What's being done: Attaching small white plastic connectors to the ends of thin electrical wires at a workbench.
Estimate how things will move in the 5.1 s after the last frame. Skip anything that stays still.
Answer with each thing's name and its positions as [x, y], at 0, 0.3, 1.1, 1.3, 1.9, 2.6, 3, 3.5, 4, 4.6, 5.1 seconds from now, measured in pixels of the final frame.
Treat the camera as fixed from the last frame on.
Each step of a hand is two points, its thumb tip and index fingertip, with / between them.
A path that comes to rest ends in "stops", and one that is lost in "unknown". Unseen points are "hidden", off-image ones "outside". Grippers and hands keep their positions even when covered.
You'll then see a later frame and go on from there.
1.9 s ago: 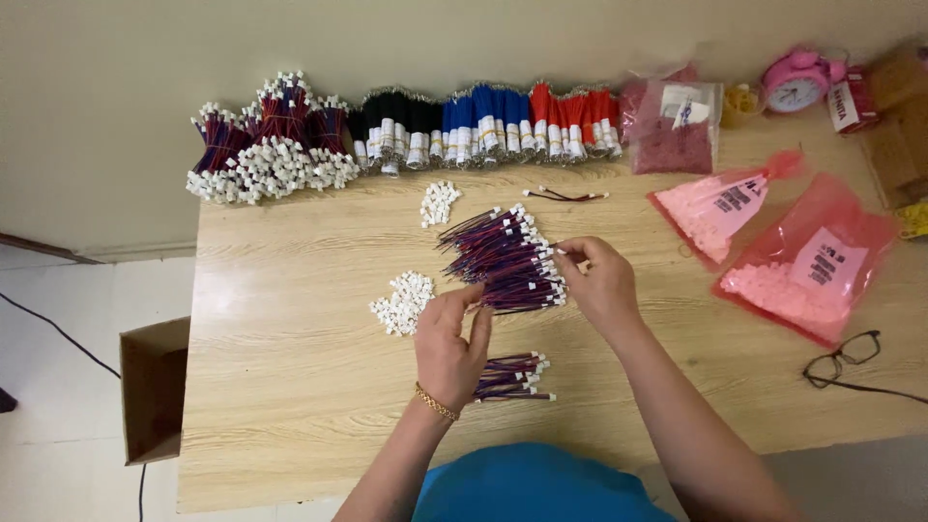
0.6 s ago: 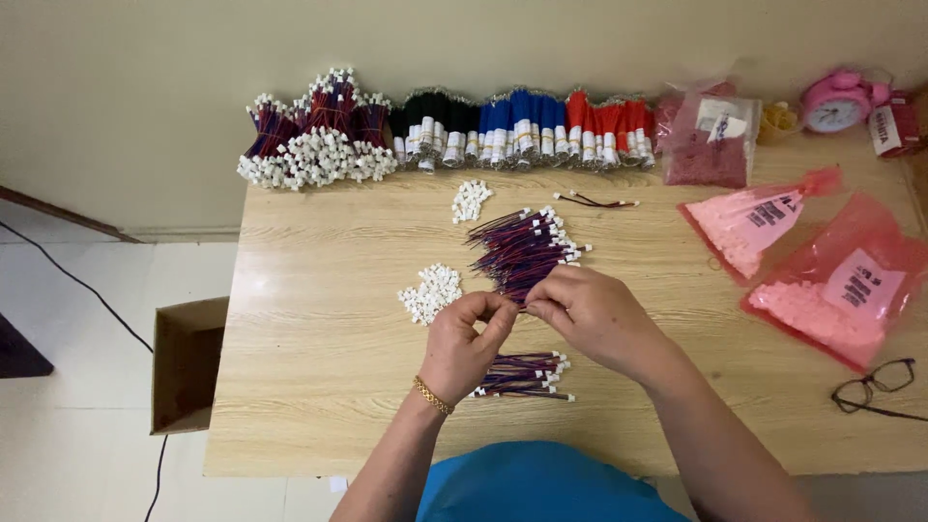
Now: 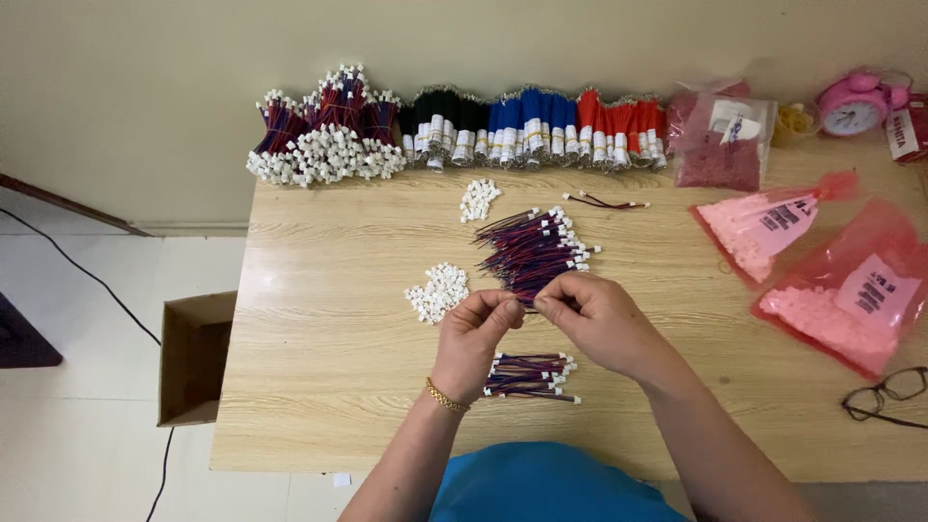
thin red and blue wire lead: [532, 304] [533, 306] [534, 335] [531, 336] [532, 325] [536, 327] [540, 328] [539, 324] [542, 321] stops
small white plastic connector: hidden hidden hidden [425, 321] [486, 314] [513, 328] [517, 328] [521, 319] [515, 314] stops
left hand: [518, 302]/[518, 299] [516, 303]/[518, 302] [439, 339]/[432, 328] [428, 325]/[420, 321] [480, 310]/[488, 309] [501, 320]/[515, 317] [507, 322]/[518, 317] [516, 314]/[526, 313] [503, 304]/[516, 300] stops
right hand: [544, 305]/[542, 313] [545, 304]/[542, 309] [522, 338]/[523, 340] [520, 340]/[521, 343] [526, 330]/[526, 338] [530, 334]/[539, 346] [534, 333]/[541, 341] [532, 328]/[537, 338] [533, 320]/[527, 324] [536, 316]/[542, 322] [533, 311]/[544, 320]

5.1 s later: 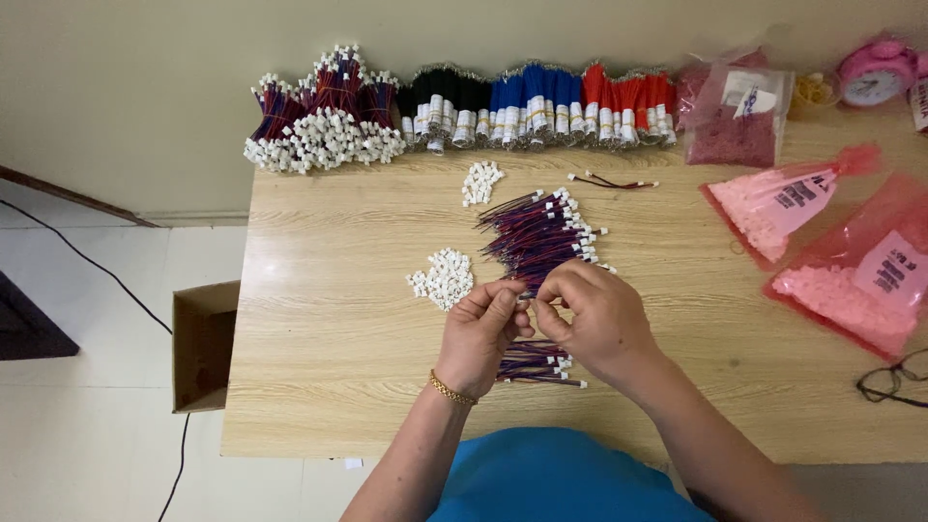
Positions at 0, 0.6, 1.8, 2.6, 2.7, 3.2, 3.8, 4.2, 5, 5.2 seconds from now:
thin red and blue wire lead: [548, 303] [540, 314] hidden [532, 334] stops
small white plastic connector: [521, 297] [525, 307] hidden hidden hidden hidden hidden hidden [493, 329] [493, 329]
thin red and blue wire lead: hidden hidden [579, 277] [553, 288] [551, 300] [554, 299] [545, 294] [534, 319] [545, 297] [541, 301]
small white plastic connector: hidden hidden hidden hidden hidden hidden hidden hidden [419, 288] [479, 291]
left hand: [511, 291]/[524, 287] [517, 305]/[527, 303] [583, 288]/[583, 257] [527, 298]/[528, 297] [536, 303]/[538, 305] [542, 306]/[540, 299] [529, 300]/[528, 299] [501, 325]/[499, 312] [428, 293]/[423, 289] [482, 298]/[480, 284]
right hand: [536, 296]/[547, 305] [528, 315]/[536, 316] [591, 279]/[582, 266] [583, 288]/[575, 267] [557, 300]/[554, 294] [555, 300]/[553, 307] [551, 299]/[542, 286] [526, 321]/[526, 321] [537, 309]/[536, 311] [531, 304]/[529, 309]

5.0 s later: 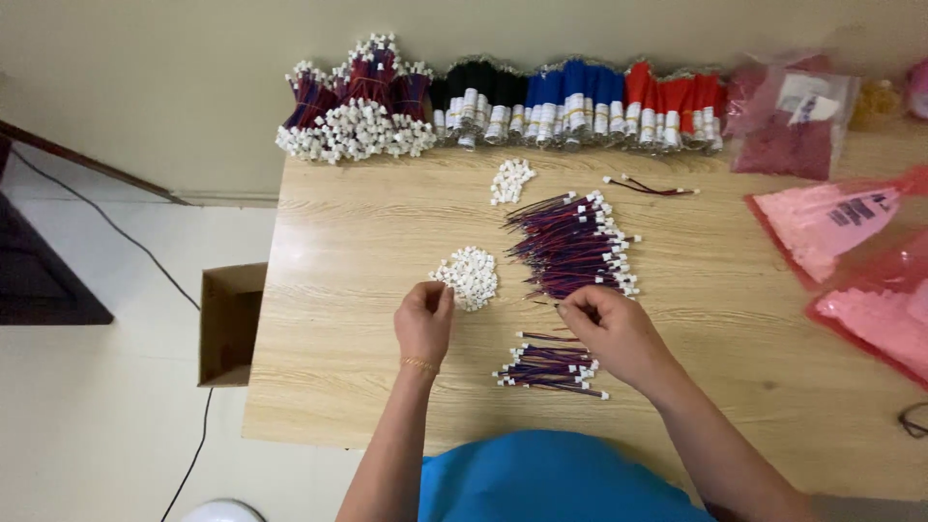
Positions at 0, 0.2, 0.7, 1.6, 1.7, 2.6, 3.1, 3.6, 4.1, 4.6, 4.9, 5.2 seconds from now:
thin red and blue wire lead: [576, 307] [572, 313] [578, 324] [579, 326] [579, 326] [574, 315] [570, 314] [577, 317] [576, 317] [561, 341] [556, 342] hidden
small white plastic connector: [444, 287] [507, 297] [545, 316] [549, 320] [549, 321] [549, 313] [546, 307] [549, 310] [549, 310] hidden hidden hidden
left hand: [453, 293]/[448, 289] [509, 304]/[508, 290] [532, 314]/[537, 306] [544, 327]/[546, 312] [545, 327]/[548, 312] [548, 318]/[553, 305] [539, 311]/[543, 297] [543, 315]/[549, 299] [543, 314]/[548, 300] [538, 346]/[541, 338] [521, 346]/[524, 335] [514, 329]/[519, 318]
right hand: [566, 320]/[564, 322] [562, 316]/[558, 321] [566, 334]/[570, 341] [571, 338]/[577, 349] [570, 338]/[576, 349] [566, 319]/[564, 324] [566, 322]/[562, 321] [566, 317]/[575, 323] [571, 309]/[576, 321] [574, 310]/[574, 305] [584, 212]/[582, 208] [574, 216]/[579, 211]

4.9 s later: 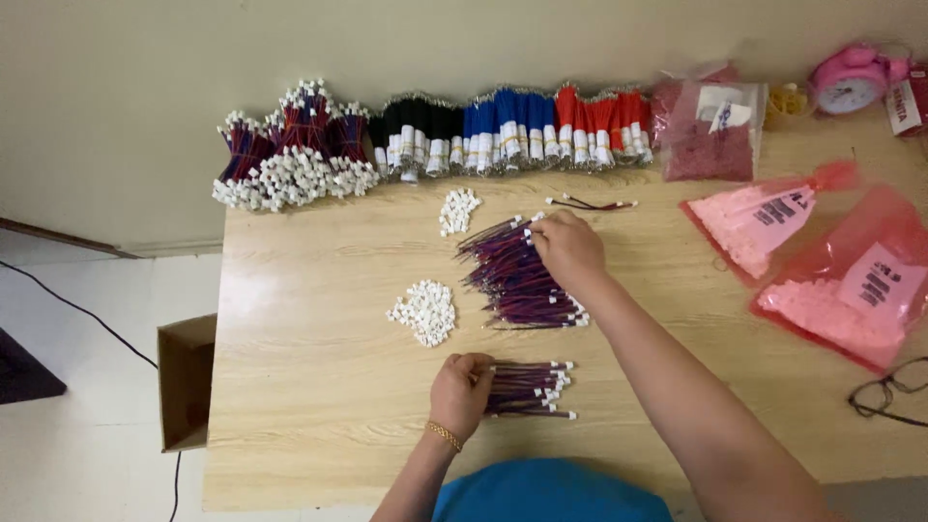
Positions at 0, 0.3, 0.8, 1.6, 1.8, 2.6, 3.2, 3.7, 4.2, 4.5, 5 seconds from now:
thin red and blue wire lead: hidden [512, 227] [505, 265] [524, 319] [513, 339] [505, 336] [500, 337] [506, 337] [495, 339] [503, 336] [505, 339]
left hand: [488, 373]/[490, 362] [479, 358]/[483, 346] [499, 299]/[490, 267] [492, 346]/[494, 348] [495, 349]/[496, 352] [480, 331]/[488, 333] [480, 330]/[488, 337] [477, 330]/[485, 336] [473, 337]/[482, 341] [479, 337]/[490, 342] [484, 334]/[491, 339]
right hand: [533, 235]/[531, 230] [525, 238]/[530, 232] [536, 267]/[532, 262] [563, 312]/[555, 293] [512, 350]/[509, 335] [502, 338]/[500, 343] [500, 338]/[499, 345] [504, 338]/[505, 352] [491, 343]/[486, 343] [502, 338]/[501, 340] [502, 345]/[502, 349]

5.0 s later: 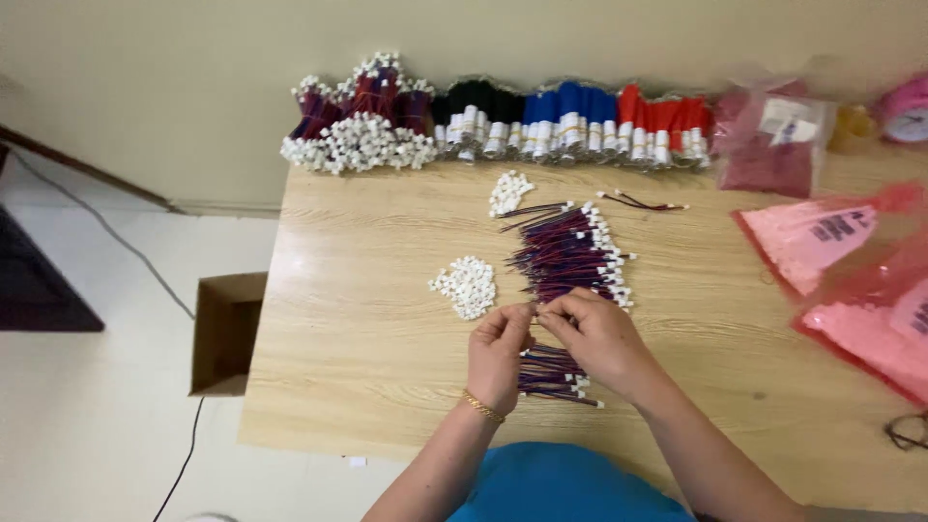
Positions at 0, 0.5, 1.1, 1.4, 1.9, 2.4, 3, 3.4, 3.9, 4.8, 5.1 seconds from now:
thin red and blue wire lead: [548, 312] [561, 313] [575, 307] [571, 314] stops
small white plastic connector: hidden hidden [444, 259] [519, 284] [542, 311] stops
left hand: [527, 306]/[532, 312] [428, 275]/[420, 272] [448, 259]/[441, 257] [510, 297]/[518, 280] [535, 315]/[540, 307] [531, 309]/[537, 301] stops
right hand: [547, 315]/[545, 319] [549, 328]/[549, 327] [565, 311]/[564, 313] [562, 319]/[558, 325] [562, 328]/[566, 340] [556, 337]/[560, 344] [556, 326]/[562, 334] [560, 326]/[567, 334] [560, 317]/[559, 324] [561, 317]/[567, 320] [557, 313]/[564, 318]

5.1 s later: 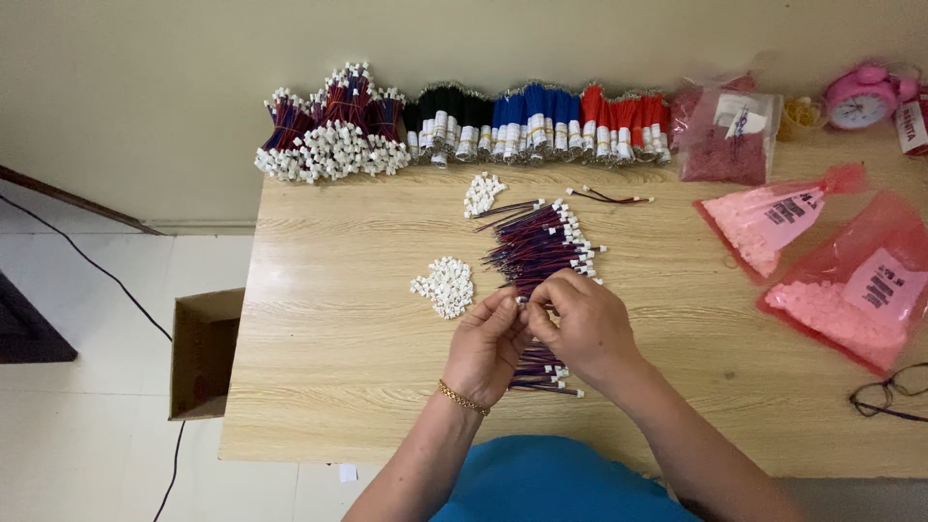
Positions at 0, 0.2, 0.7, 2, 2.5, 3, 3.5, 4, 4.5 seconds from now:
thin red and blue wire lead: hidden hidden [509, 203] [510, 195] [544, 242] [547, 295] [542, 295] [518, 317] [516, 309]
left hand: [511, 302]/[513, 293] [509, 305]/[513, 298] [506, 307]/[508, 300] [498, 310]/[503, 298] [546, 252]/[553, 252] [547, 296]/[556, 297] [498, 310]/[502, 313] [509, 312]/[512, 309] [510, 299]/[507, 298]
right hand: [530, 302]/[537, 307] [524, 307]/[532, 311] [525, 305]/[527, 307] [541, 201]/[546, 195] [547, 254]/[558, 255] [552, 280]/[549, 275] [584, 269]/[600, 256] [522, 310]/[521, 318] [523, 307]/[521, 312]

